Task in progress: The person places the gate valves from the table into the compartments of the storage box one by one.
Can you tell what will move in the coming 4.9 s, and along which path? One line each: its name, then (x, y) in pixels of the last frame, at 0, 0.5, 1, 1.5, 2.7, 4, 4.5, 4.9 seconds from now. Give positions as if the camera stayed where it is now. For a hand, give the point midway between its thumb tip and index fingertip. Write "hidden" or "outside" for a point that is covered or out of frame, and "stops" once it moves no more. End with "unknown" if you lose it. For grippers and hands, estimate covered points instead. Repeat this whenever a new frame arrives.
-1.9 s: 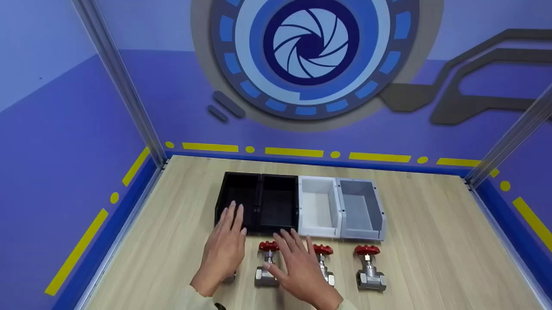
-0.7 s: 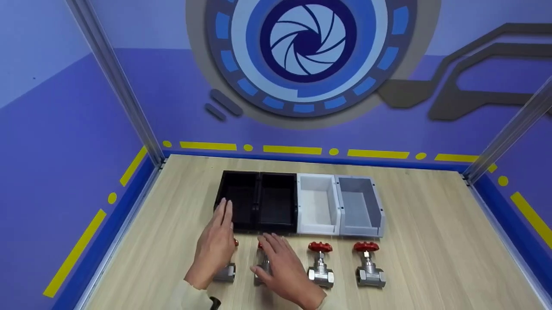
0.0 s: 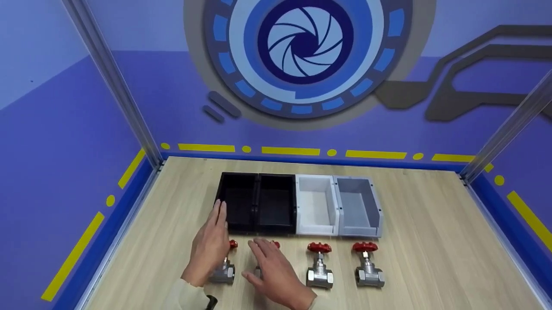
left hand: (230, 215) (226, 216) (224, 217) (220, 216) (216, 213) (218, 207) (221, 205) (222, 204)
right hand: (250, 259) (246, 261) (241, 262) (237, 263) (232, 264) (227, 264) stops

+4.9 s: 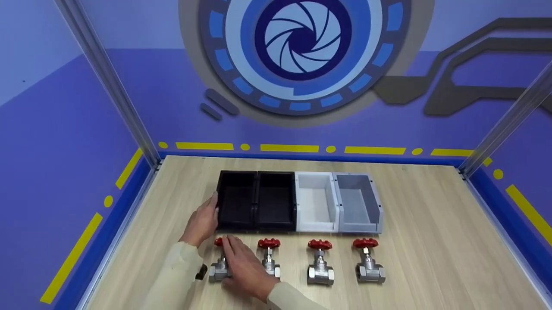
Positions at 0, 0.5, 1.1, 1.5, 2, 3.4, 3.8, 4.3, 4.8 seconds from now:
steel gate valve with red handwheel: (223, 261) (223, 261) (223, 261) (222, 261) (222, 261) (225, 250) (226, 245) (227, 240) (230, 233)
right hand: (227, 260) (227, 261) (229, 260) (230, 260) (228, 261) (231, 249) (232, 243) (232, 241) (235, 234)

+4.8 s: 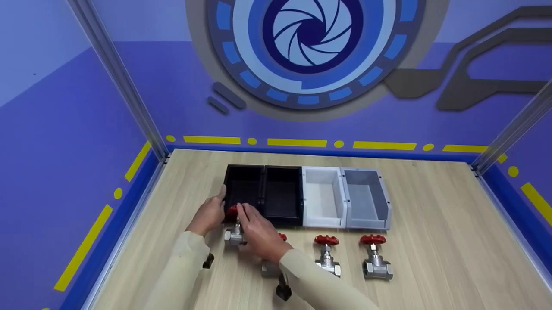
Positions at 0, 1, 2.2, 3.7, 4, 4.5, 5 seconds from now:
steel gate valve with red handwheel: (236, 227) (237, 217) (240, 200) stops
right hand: (242, 228) (243, 218) (247, 201) (245, 197) stops

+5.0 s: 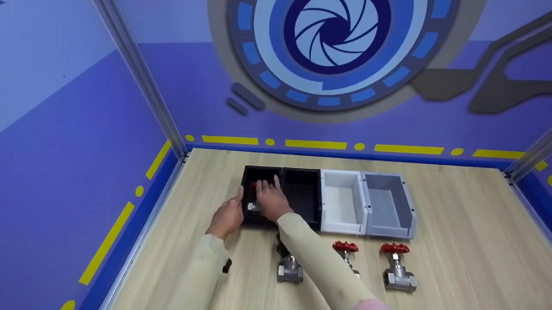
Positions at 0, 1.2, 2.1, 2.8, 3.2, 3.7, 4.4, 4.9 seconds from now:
left hand: (245, 198) (245, 197) (245, 198) (247, 197) (257, 203) (272, 198) (284, 196) (286, 193)
right hand: (264, 198) (260, 195) (265, 200) (270, 204) (278, 207) (284, 214) (289, 238) (286, 253)

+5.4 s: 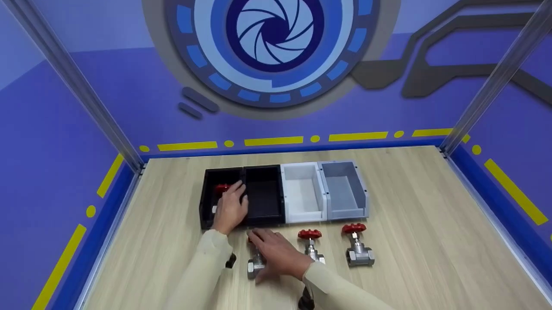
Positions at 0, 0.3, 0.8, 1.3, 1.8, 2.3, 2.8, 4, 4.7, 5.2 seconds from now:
steel gate valve with red handwheel: (258, 258) (258, 258) (258, 258) (258, 258) (257, 258) (257, 258) (257, 259) (263, 238) (263, 229) (263, 218)
right hand: (255, 257) (255, 258) (255, 257) (256, 258) (256, 257) (256, 257) (256, 257) (261, 238) (261, 229) (261, 219)

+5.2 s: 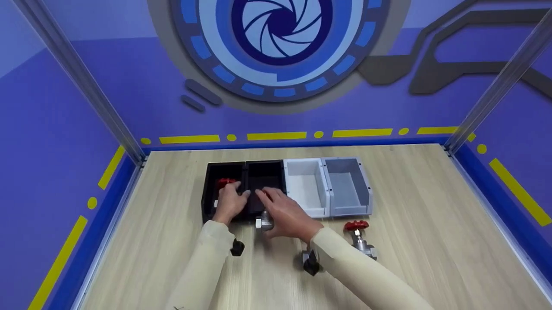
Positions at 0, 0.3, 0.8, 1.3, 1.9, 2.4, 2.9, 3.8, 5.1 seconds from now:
steel gate valve with red handwheel: (267, 214) (264, 210) (264, 205) (263, 203) (263, 200) (263, 197) (262, 194) stops
right hand: (264, 215) (263, 210) (263, 204) (262, 202) (263, 200) (263, 198) (262, 195) stops

